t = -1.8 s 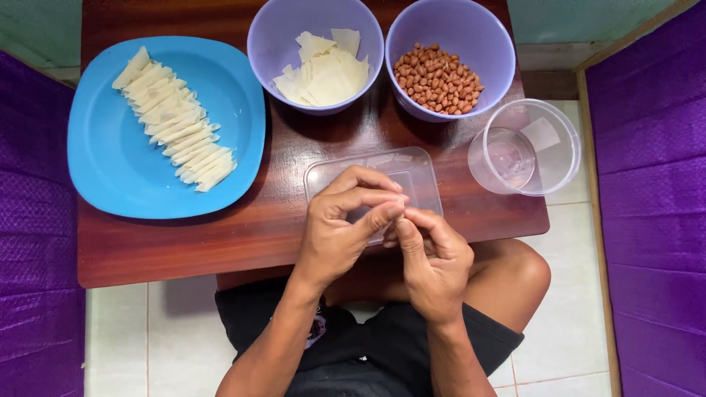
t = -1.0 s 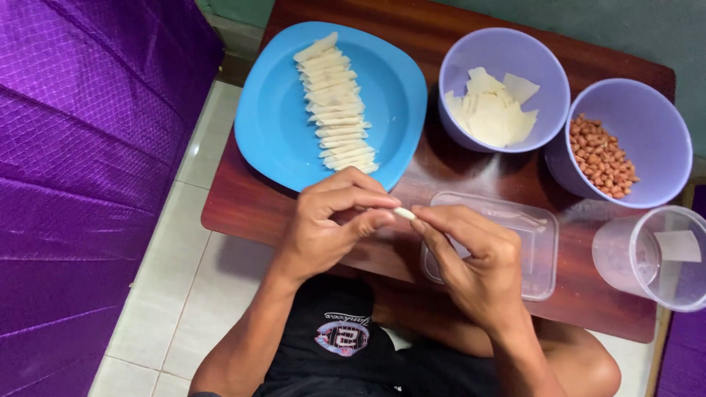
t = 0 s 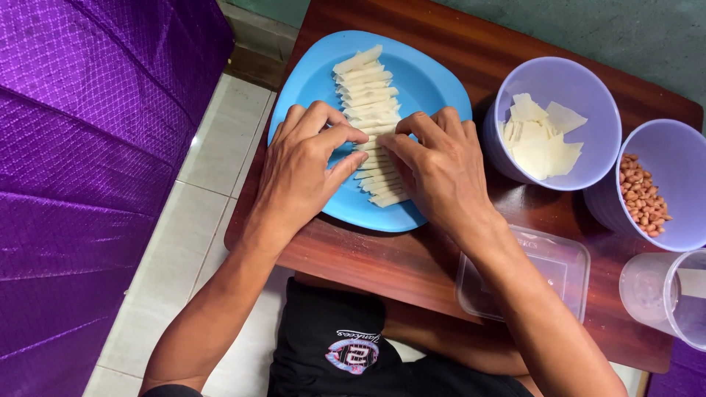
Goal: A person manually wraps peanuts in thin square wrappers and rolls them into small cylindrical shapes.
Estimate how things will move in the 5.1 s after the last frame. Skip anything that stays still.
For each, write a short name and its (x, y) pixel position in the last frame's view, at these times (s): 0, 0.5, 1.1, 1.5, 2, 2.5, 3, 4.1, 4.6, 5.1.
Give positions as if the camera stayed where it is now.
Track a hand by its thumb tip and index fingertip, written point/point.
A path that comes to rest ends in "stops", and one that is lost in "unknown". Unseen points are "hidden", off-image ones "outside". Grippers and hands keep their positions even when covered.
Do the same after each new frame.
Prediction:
thin white square wrapper: hidden hidden hidden hidden hidden (625, 209) (584, 281) (574, 302) (573, 306) (582, 287)
left hand: (362, 153)/(361, 142) (361, 152)/(360, 141) (402, 166)/(403, 157) (536, 197)/(538, 192) (539, 173)/(540, 169) (611, 195)/(602, 183) (576, 262)/(571, 230) (574, 280)/(586, 252) (563, 288)/(581, 256) (572, 286)/(590, 250)
right hand: (393, 139)/(392, 145) (397, 144)/(392, 146) (499, 198)/(502, 182) (526, 228)/(527, 216) (542, 233)/(540, 224) (584, 237)/(586, 225) (580, 274)/(582, 262) (563, 289)/(574, 263) (568, 288)/(580, 267) (582, 287)/(591, 271)

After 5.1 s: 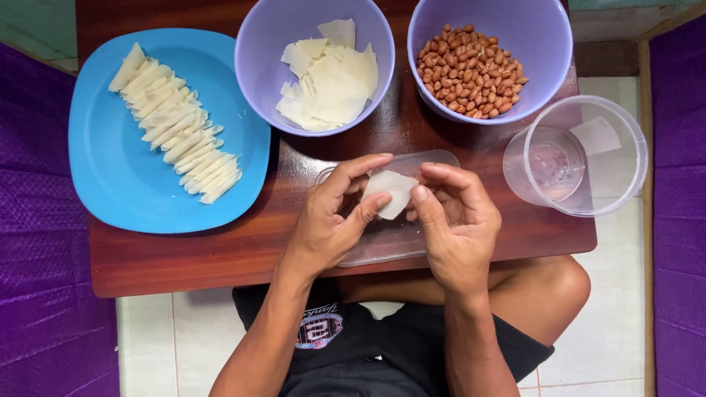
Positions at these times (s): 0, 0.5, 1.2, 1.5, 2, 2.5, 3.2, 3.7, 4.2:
thin white square wrapper: (390, 193) (394, 195) (389, 198) (389, 202) (374, 206) (401, 199) (377, 211) stops
left hand: (392, 194)/(393, 148) (387, 198)/(391, 156) (375, 187)/(379, 138) (377, 193)/(373, 129) (384, 194)/(384, 142) (348, 182)/(358, 140) (351, 181)/(354, 150) (368, 177)/(385, 144) (430, 107)/(415, 93)
right hand: (418, 187)/(424, 165) (411, 189)/(418, 166) (409, 193)/(416, 170) (407, 194)/(414, 171) (397, 201)/(403, 173) (420, 198)/(429, 160) (398, 221)/(389, 197) (463, 203)/(448, 197) (444, 81)/(434, 54)

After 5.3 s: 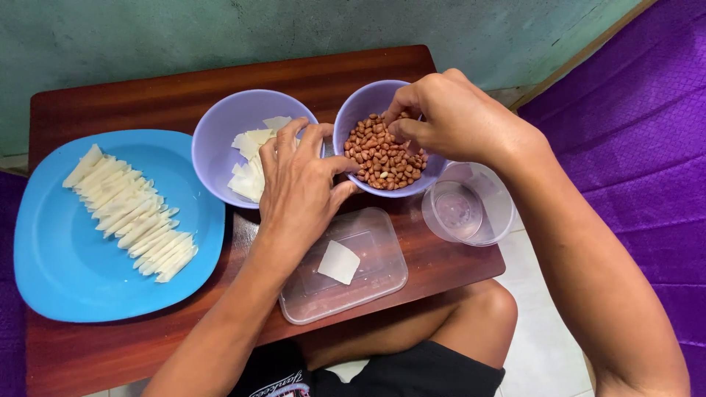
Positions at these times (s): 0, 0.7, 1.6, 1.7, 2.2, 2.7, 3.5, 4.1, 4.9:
left hand: (354, 188)/(354, 168) (354, 189)/(354, 175) (358, 192)/(355, 172) (356, 190)/(355, 176) (357, 189)/(357, 175) (358, 189)/(359, 175) (365, 182)/(358, 150) (348, 290)/(343, 285) (345, 291)/(344, 278)
right hand: (402, 130)/(394, 129) (383, 177)/(380, 153) (414, 140)/(401, 135) (409, 145)/(402, 145) (397, 157)/(403, 155) (391, 163)/(391, 166) (395, 226)/(389, 215) (357, 285)/(351, 277) (358, 284)/(350, 275)

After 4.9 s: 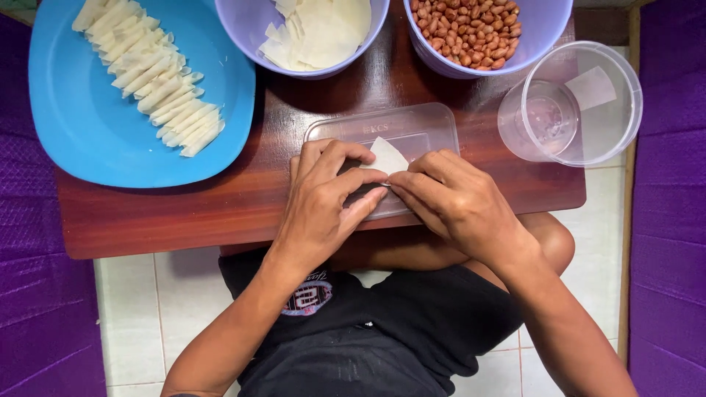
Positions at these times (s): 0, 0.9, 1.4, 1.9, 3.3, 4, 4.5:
thin white square wrapper: (386, 160) (382, 162) (382, 164) (377, 160) (378, 156) (372, 165) (394, 203)
left hand: (382, 194)/(383, 180) (382, 189)/(383, 182) (373, 186)/(376, 165) (377, 189)/(377, 177) (376, 176)/(373, 172) (383, 181)/(381, 164) (392, 216)/(394, 204)
right hand: (400, 189)/(392, 178) (399, 193)/(396, 182) (394, 191)/(392, 181) (393, 183)/(388, 172) (388, 174)/(385, 170) (389, 170)/(386, 166) (407, 201)/(404, 197)

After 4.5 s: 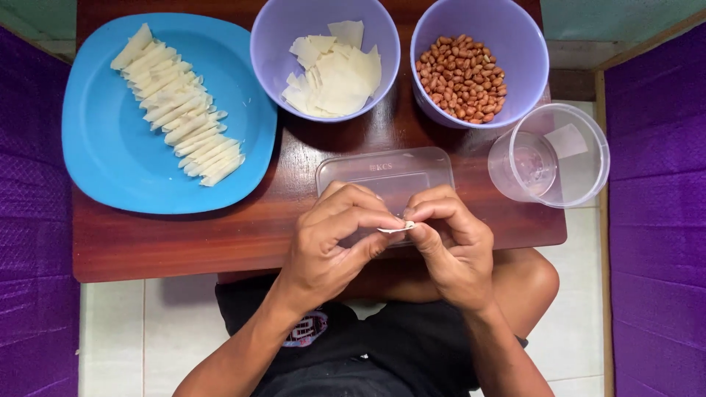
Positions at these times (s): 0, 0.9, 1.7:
thin white square wrapper: (397, 227) (406, 277) (406, 270)
left hand: (397, 236)/(399, 227) (404, 274)/(400, 261) (398, 273)/(400, 264)
right hand: (408, 225)/(405, 222) (413, 274)/(410, 266) (406, 274)/(405, 262)

